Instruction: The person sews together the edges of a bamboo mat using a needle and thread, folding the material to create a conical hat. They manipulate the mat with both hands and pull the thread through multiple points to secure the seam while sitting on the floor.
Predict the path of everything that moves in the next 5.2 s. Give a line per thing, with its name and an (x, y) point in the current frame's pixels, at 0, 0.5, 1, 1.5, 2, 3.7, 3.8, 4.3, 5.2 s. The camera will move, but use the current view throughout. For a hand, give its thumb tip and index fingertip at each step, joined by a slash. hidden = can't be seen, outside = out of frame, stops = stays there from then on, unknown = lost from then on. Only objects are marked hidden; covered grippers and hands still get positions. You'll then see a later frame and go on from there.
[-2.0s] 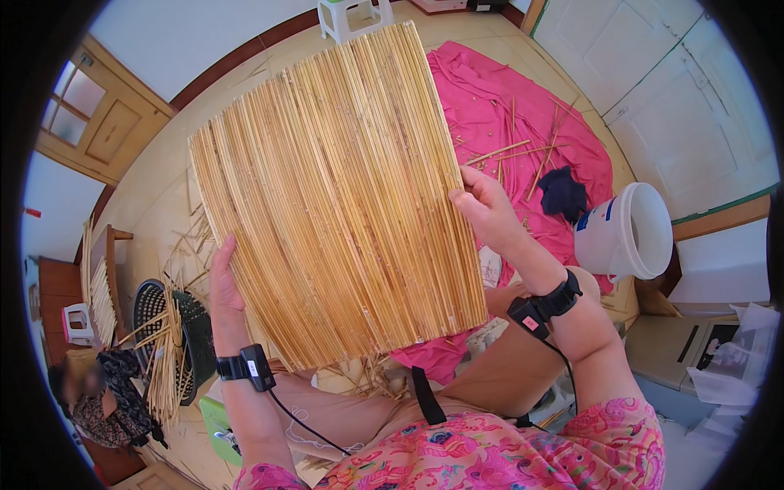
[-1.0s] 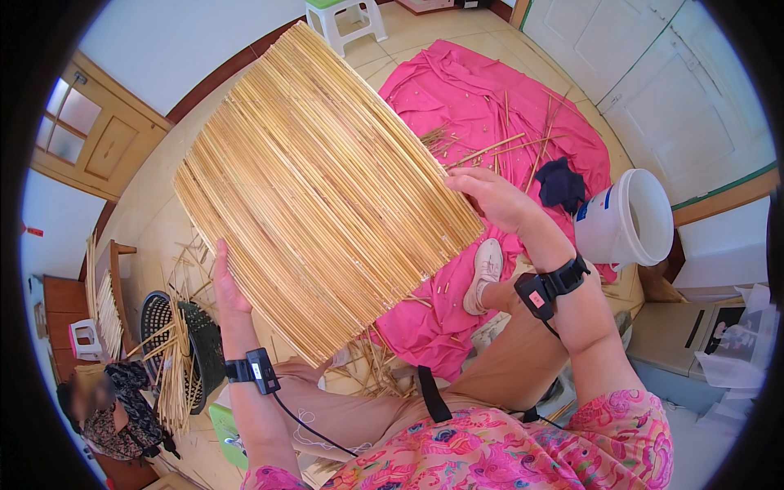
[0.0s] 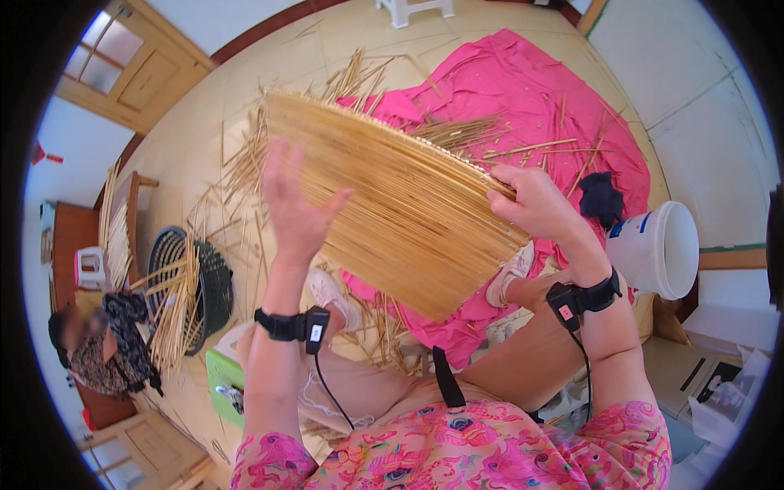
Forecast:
square bamboo mat: (398, 206) (399, 264) (391, 261) (411, 263) (408, 263) (398, 176) (411, 202) (440, 201) (440, 191)
left hand: (349, 190)/(299, 143) (388, 220)/(378, 204) (398, 212)/(388, 200) (408, 212)/(397, 197) (384, 219)/(393, 195) (399, 229)/(396, 219) (401, 221)/(394, 211) (380, 197)/(372, 194) (355, 193)/(355, 191)
right hand: (492, 196)/(495, 189) (484, 220)/(479, 209) (472, 205)/(461, 179) (430, 207)/(431, 189) (426, 208)/(428, 189) (463, 219)/(453, 203) (453, 203)/(449, 189) (454, 172)/(447, 127) (430, 215)/(420, 184)

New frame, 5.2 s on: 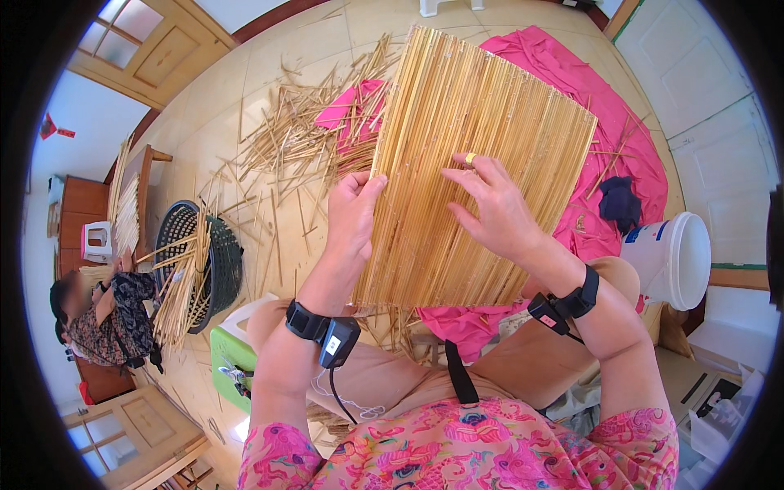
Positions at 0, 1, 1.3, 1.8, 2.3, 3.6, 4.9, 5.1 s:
square bamboo mat: (468, 181) (454, 199) (462, 197) (462, 211) (461, 223) (444, 166) (440, 173) (441, 172)
left hand: (382, 176)/(381, 174) (381, 183)/(384, 178) (386, 184)/(390, 180) (391, 183)/(394, 182) (394, 191)/(399, 191) (334, 168)/(344, 158) (329, 159)/(335, 153) (331, 163)/(338, 155)
right hand: (458, 204)/(451, 171) (455, 211)/(448, 184) (444, 220)/(422, 188) (440, 221)/(411, 196) (441, 227)/(410, 202) (552, 132)/(574, 137) (555, 134)/(549, 134) (553, 136)/(543, 131)

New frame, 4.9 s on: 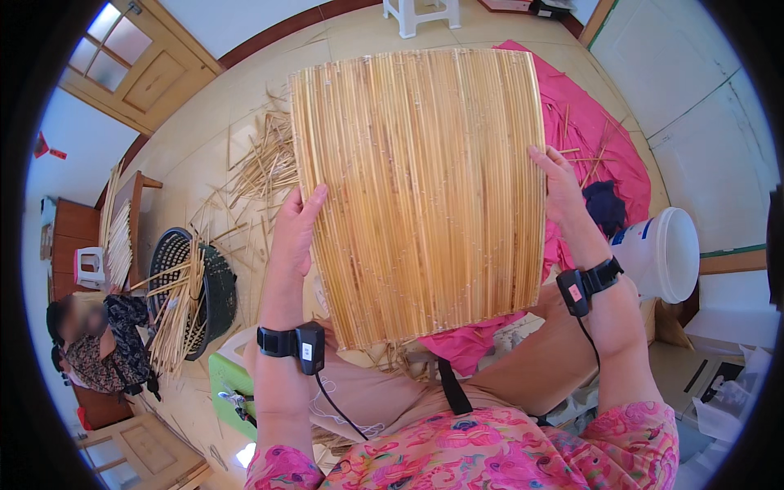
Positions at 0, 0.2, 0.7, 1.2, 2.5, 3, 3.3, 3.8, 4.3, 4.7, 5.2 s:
square bamboo mat: (425, 194) (426, 193) (430, 195) (427, 197) (430, 193) (413, 144) (424, 152) (431, 192) (421, 158) (419, 168) (413, 176)
left hand: (319, 185)/(324, 179) (321, 189)/(327, 181) (325, 188)/(333, 184) (311, 180)/(330, 184) (305, 175)/(330, 181) (298, 181)/(298, 169) (263, 188)/(282, 165) (277, 219)/(282, 166) (314, 228)/(313, 175) (301, 182)/(328, 174) (309, 184)/(332, 189)
right hand: (534, 147)/(528, 147) (531, 150)/(521, 145) (534, 147)/(524, 146) (535, 147)/(524, 148) (541, 146)/(528, 142) (530, 157)/(530, 148) (556, 140)/(541, 125) (595, 190)/(560, 126) (543, 157)/(527, 147) (536, 155)/(523, 162) (527, 164)/(516, 171)

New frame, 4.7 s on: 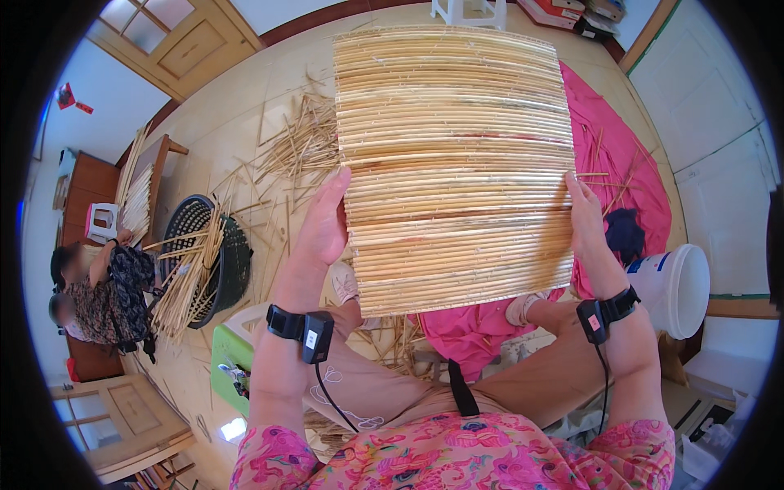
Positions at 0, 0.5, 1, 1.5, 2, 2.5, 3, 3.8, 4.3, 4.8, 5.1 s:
square bamboo mat: (459, 169) (451, 175) (466, 184) (460, 187) (459, 202) (466, 203) (458, 212) (468, 200) (448, 226) (414, 237) (407, 249)
left hand: (343, 165)/(369, 161) (349, 168)/(369, 177) (353, 178)/(374, 184) (339, 168)/(354, 169) (357, 180)/(370, 177) (379, 197)/(381, 190) (351, 176)/(343, 169) (419, 199)/(420, 183) (435, 202)/(441, 178) (411, 192)/(410, 182) (421, 202)/(430, 188)
right hand: (570, 173)/(557, 178) (561, 180)/(549, 186) (571, 162)/(553, 169) (568, 166)/(551, 177) (579, 161)/(563, 168) (601, 157)/(580, 152) (554, 180)/(549, 173) (510, 184)/(522, 170) (451, 209)/(461, 190) (449, 207)/(451, 187) (453, 211)/(450, 190)

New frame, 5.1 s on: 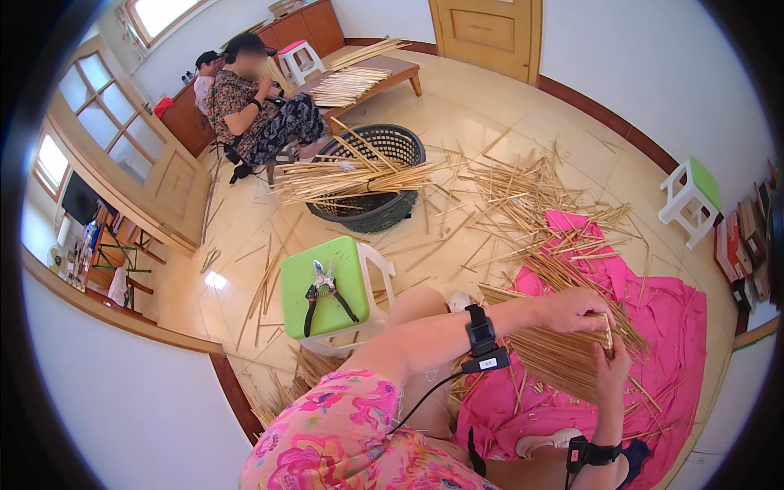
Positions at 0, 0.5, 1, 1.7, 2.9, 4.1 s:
square bamboo mat: (554, 343) (586, 341) (594, 362) (595, 365) (589, 354) (619, 321)
left hand: (604, 329)/(610, 325) (602, 286)/(607, 289) (595, 302)/(599, 300) (582, 264)/(585, 266) (567, 226)/(568, 232) (561, 254)/(562, 263)
right hand: (595, 347)/(603, 333) (606, 360)/(622, 347) (609, 375)/(625, 363) (628, 381)/(643, 376) (687, 377)/(677, 373) (672, 386)/(653, 390)

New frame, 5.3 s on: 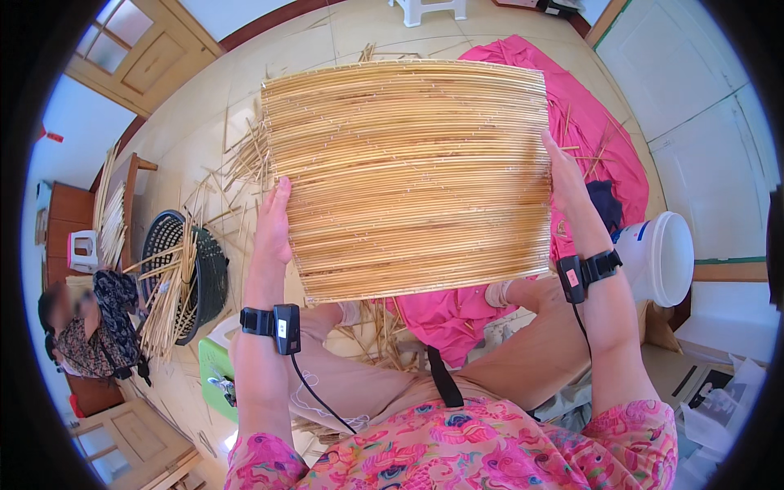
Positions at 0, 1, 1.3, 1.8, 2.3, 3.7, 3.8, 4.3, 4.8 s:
square bamboo mat: (414, 178) (421, 190) (420, 197) (416, 196) (420, 201) (440, 205) (441, 206) (423, 174) (420, 169)
left hand: (284, 179)/(300, 175) (266, 168)/(298, 165) (252, 168)/(300, 158) (256, 164)/(306, 152) (274, 160)/(311, 161) (348, 183)/(329, 160) (358, 193)/(348, 181) (325, 175)/(325, 190) (308, 170)/(316, 200)
right hand: (546, 131)/(526, 145) (552, 134)/(530, 148) (565, 132)/(541, 145) (559, 132)/(541, 148) (553, 134)/(538, 152) (520, 143)/(515, 146) (514, 146)/(514, 151) (568, 120)/(576, 117) (526, 145)/(518, 143)

